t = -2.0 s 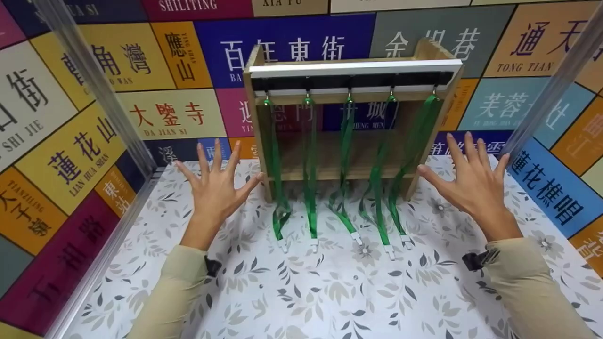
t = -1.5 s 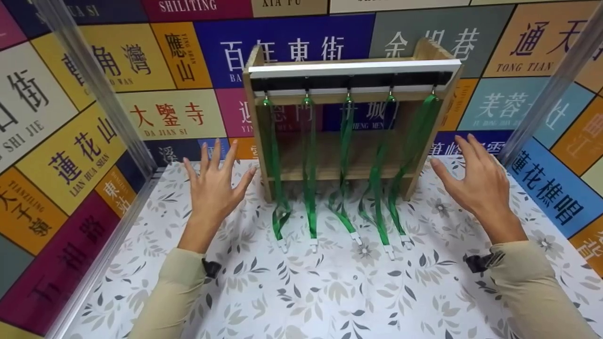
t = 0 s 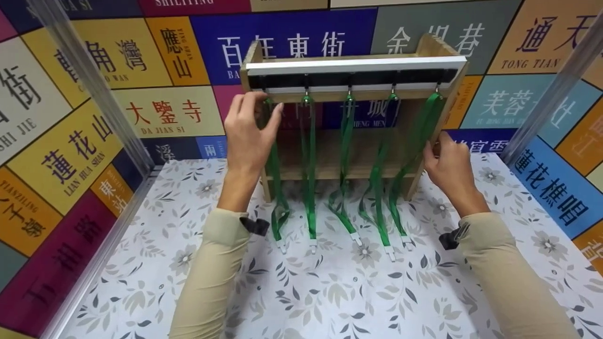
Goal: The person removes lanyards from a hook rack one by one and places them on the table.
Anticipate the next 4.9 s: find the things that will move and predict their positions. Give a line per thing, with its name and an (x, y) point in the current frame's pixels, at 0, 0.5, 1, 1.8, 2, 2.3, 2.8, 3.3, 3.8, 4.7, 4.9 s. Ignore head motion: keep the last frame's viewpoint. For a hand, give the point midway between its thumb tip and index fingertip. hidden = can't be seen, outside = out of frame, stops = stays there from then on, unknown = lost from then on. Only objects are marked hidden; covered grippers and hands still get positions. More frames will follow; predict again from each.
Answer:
green lanyard: (276, 174) (272, 176) (271, 173) (247, 162) (251, 154) (251, 154) (248, 152) (264, 182) (271, 216) (265, 221) (261, 220)
left hand: (280, 97) (275, 96) (275, 94) (238, 73) (240, 67) (240, 64) (235, 64) (269, 129) (254, 181) (266, 221) (254, 228)

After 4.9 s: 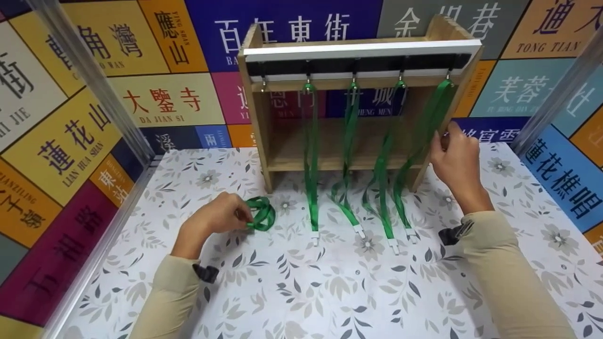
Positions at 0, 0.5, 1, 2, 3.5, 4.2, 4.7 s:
green lanyard: (261, 214) (247, 207) stops
green lanyard: (311, 163) (311, 163) (311, 163) (309, 165) (320, 151) (280, 203) (318, 229)
left hand: (255, 220) (260, 196) (297, 118) (318, 83) (335, 90) (283, 138) (319, 240)

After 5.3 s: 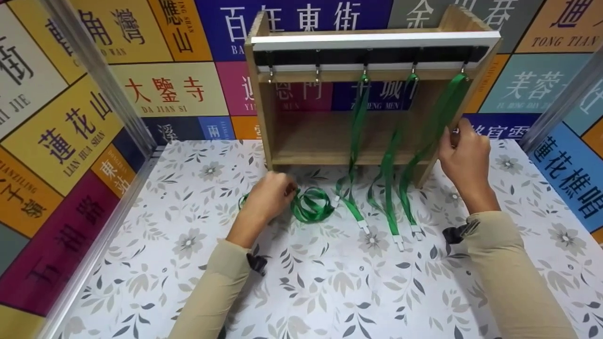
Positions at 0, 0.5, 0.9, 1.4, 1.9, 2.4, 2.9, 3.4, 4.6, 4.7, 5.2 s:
green lanyard: (353, 159) (353, 159) (353, 159) (353, 159) (353, 170) (389, 169) (364, 244) (343, 255) (373, 236) (375, 238) (369, 237)
left hand: (301, 188) (305, 182) (330, 154) (374, 80) (377, 76) (429, 109) (379, 208) (340, 219) (371, 235) (379, 233) (377, 217)

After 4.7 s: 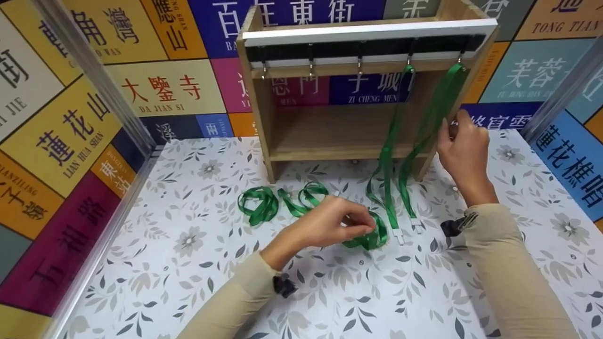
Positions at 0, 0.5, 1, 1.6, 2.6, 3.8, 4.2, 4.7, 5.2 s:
green lanyard: (372, 233) (367, 231) (364, 227) (354, 225) stops
green lanyard: (385, 155) (385, 155) (385, 155) (385, 155) (385, 155) (393, 135) (336, 167) (273, 182) (274, 185)
left hand: (378, 227) (377, 211) (365, 212) (379, 156) (427, 67) (421, 25) (346, 45) (266, 95) (272, 103)

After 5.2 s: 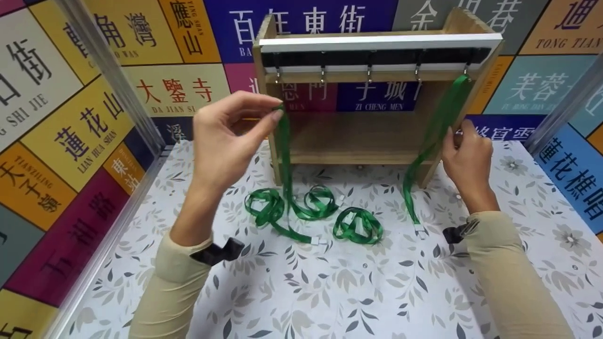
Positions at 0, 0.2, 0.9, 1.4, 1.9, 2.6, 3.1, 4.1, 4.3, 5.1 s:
green lanyard: (285, 184) (309, 189) (304, 232) (313, 228) (312, 244) (317, 249) (331, 250) stops
left hand: (287, 106) (309, 120) (300, 161) (298, 159) (301, 236) (325, 236) (320, 223) (391, 144) (415, 130) (482, 79)

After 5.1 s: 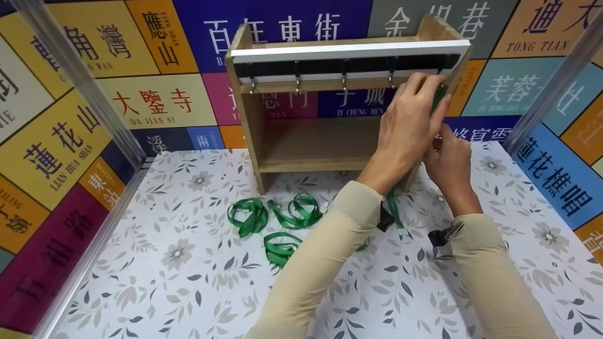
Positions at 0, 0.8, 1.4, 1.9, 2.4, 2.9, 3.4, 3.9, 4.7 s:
green lanyard: (393, 200) (394, 195) (401, 155) (390, 154) (420, 158) (399, 210) (379, 206) (394, 212) (400, 220)
left hand: (454, 84) (457, 86) (431, 66) (429, 57) (458, 91) (405, 148) (381, 147) (408, 181) (402, 215)

